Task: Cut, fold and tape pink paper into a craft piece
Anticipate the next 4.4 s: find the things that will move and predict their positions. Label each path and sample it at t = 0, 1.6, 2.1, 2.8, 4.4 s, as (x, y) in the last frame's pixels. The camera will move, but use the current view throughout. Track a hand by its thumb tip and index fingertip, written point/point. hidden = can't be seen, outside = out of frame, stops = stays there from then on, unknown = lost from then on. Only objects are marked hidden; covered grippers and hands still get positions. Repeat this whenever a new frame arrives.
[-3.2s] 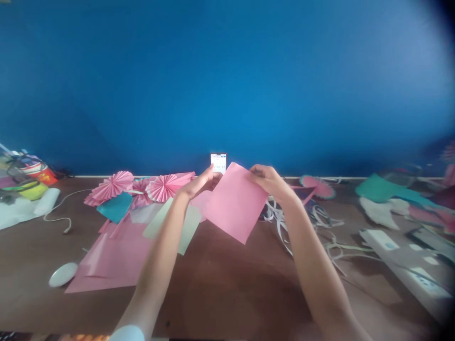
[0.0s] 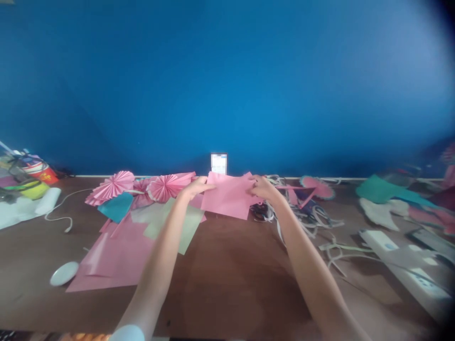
pink paper sheet: (227, 196) (219, 215) (220, 219) stops
white tape roll: hidden (272, 175) (254, 172) (230, 176) (227, 186)
right hand: (248, 192)/(247, 181) (270, 178)/(271, 169) (260, 166)/(257, 163) (240, 189)/(236, 185) (239, 181)/(234, 178)

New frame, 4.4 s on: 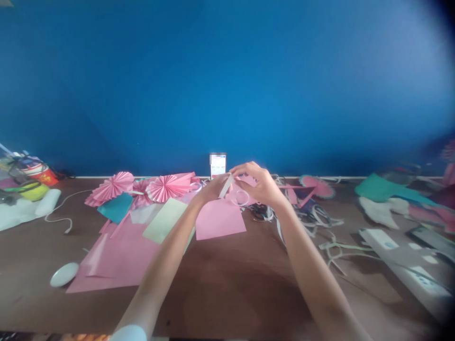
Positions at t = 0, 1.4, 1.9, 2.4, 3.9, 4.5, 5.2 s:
white tape roll: (227, 186) (229, 176) (230, 178) (235, 174) (229, 169) (230, 171) (230, 173)
left hand: (235, 184)/(232, 187) (224, 164)/(227, 170) (230, 173)/(235, 175) (241, 179)/(241, 184) (236, 177)/(233, 183) (238, 182)/(236, 184) (236, 182)/(233, 185)
right hand: (238, 181)/(233, 178) (236, 175)/(239, 164) (243, 170)/(242, 162) (251, 170)/(241, 165) (242, 169)/(238, 167) (244, 171)/(241, 166) (244, 176)/(239, 175)

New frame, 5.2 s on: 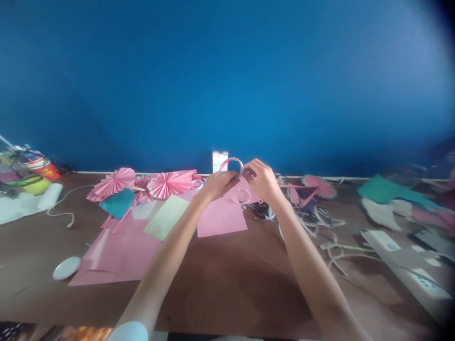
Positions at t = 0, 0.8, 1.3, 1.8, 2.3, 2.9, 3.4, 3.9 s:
white tape roll: (232, 170) (230, 171) (228, 172) (227, 170) (228, 169) (231, 175) (224, 187) (208, 203)
left hand: (238, 180)/(235, 183) (237, 180)/(233, 183) (235, 179)/(231, 183) (231, 175)/(229, 181) (232, 177)/(234, 171) (237, 180)/(237, 176) (233, 184)/(231, 184) (218, 201)/(218, 200)
right hand: (246, 174)/(241, 173) (243, 174)/(241, 174) (244, 171)/(246, 169) (245, 207)/(244, 203) (262, 183)/(265, 177) (244, 176)/(243, 178) (248, 178)/(246, 180) (249, 195)/(246, 197)

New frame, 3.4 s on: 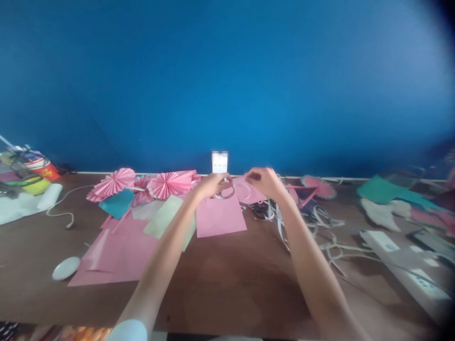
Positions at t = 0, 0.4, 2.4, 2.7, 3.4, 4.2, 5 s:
white tape roll: (225, 188) (208, 203) (192, 204) hidden hidden (208, 189) (224, 185)
left hand: (233, 185)/(231, 185) (218, 202)/(218, 200) (198, 209)/(198, 203) unknown
right hand: (248, 179)/(247, 180) (250, 196)/(247, 198) unknown

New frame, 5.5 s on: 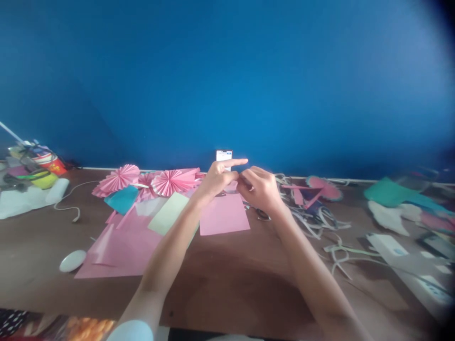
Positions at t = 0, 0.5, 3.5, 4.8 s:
pink paper sheet: (224, 214) (224, 214) (237, 169) (231, 184)
white tape roll: (227, 183) (196, 180) (234, 222) (234, 222)
strip of white tape: hidden (259, 163) (267, 158) (258, 180)
left hand: (237, 176)/(245, 165) (200, 177)/(203, 175) (221, 167)/(220, 166) (199, 159)/(217, 166)
right hand: (243, 181)/(244, 188) (262, 166)/(255, 163) (262, 164)/(265, 151) (252, 178)/(249, 168)

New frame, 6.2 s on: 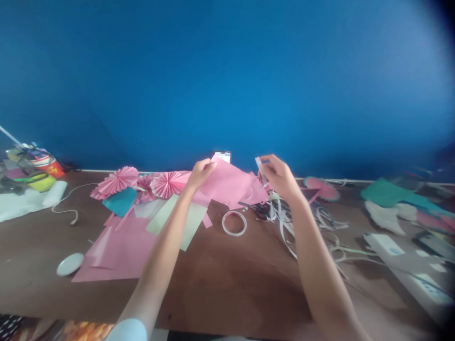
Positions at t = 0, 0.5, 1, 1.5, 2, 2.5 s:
pink paper sheet: (225, 182) (228, 187) (227, 188) (228, 188) (233, 195) (234, 196)
strip of white tape: (261, 170) (252, 180) (252, 189) (250, 174) (248, 184) (246, 180)
left hand: (217, 164)/(207, 171) (227, 168)/(218, 174) (230, 169)/(219, 175) (227, 170)/(218, 175) (239, 175)/(237, 182) (239, 174)/(240, 182)
right hand: (259, 166)/(256, 164) (250, 172)/(247, 166) (250, 171)/(249, 175) (249, 170)/(248, 178) (242, 174)/(245, 183) (246, 175)/(245, 183)

